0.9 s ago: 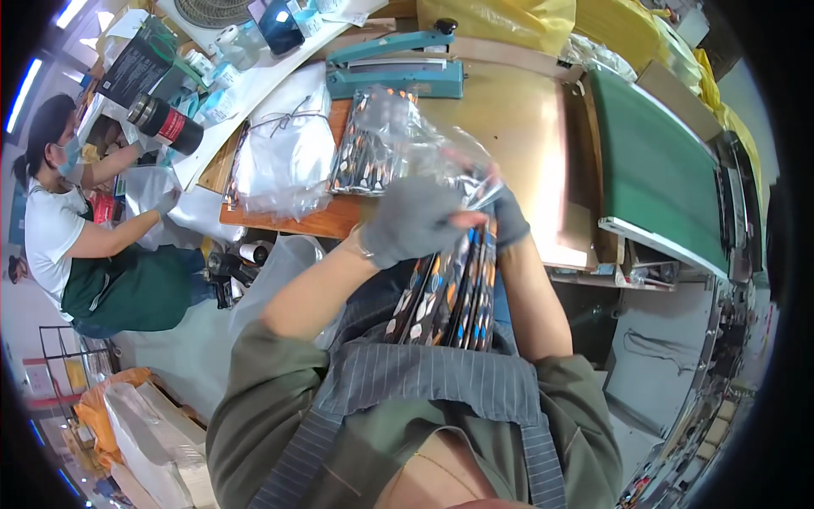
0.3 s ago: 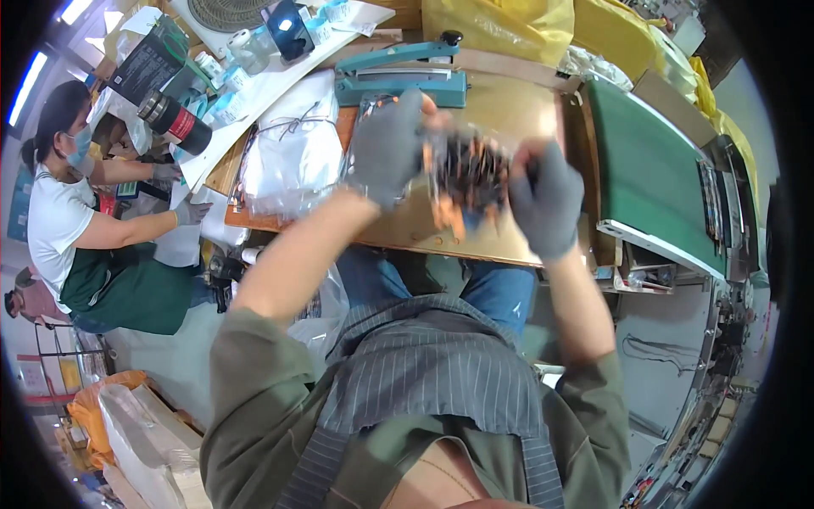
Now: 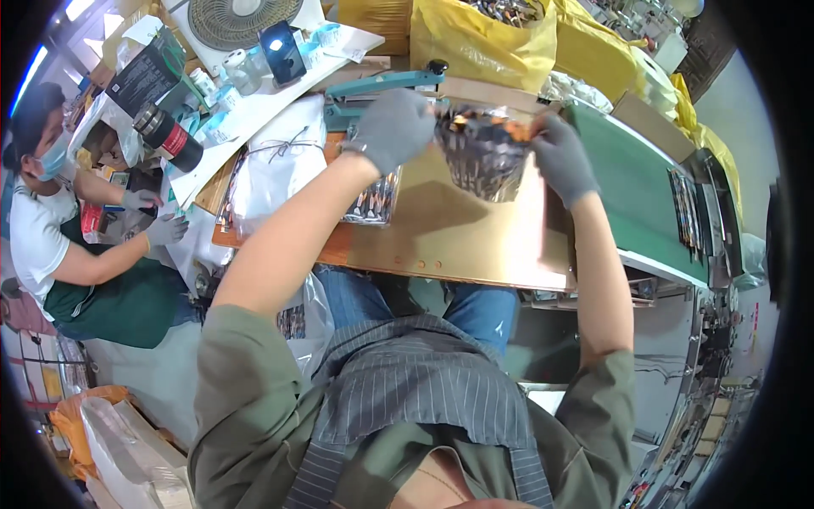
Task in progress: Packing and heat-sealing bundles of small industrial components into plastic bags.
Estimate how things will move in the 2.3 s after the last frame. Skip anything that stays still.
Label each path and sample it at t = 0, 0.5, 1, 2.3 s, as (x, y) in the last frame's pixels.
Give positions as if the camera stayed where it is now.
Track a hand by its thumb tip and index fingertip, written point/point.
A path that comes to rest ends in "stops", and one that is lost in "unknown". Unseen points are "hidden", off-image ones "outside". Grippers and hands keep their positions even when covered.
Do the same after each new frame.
clear plastic bag of patterned strips: (485, 150) (470, 171) (413, 187) (391, 205)
left hand: (431, 110)/(429, 117) (462, 135)/(466, 143) (419, 168)/(409, 158) (379, 199)/(377, 202)
right hand: (544, 137)/(542, 138) (535, 133)/(547, 120) (453, 81)/(466, 87) (416, 219)/(400, 208)

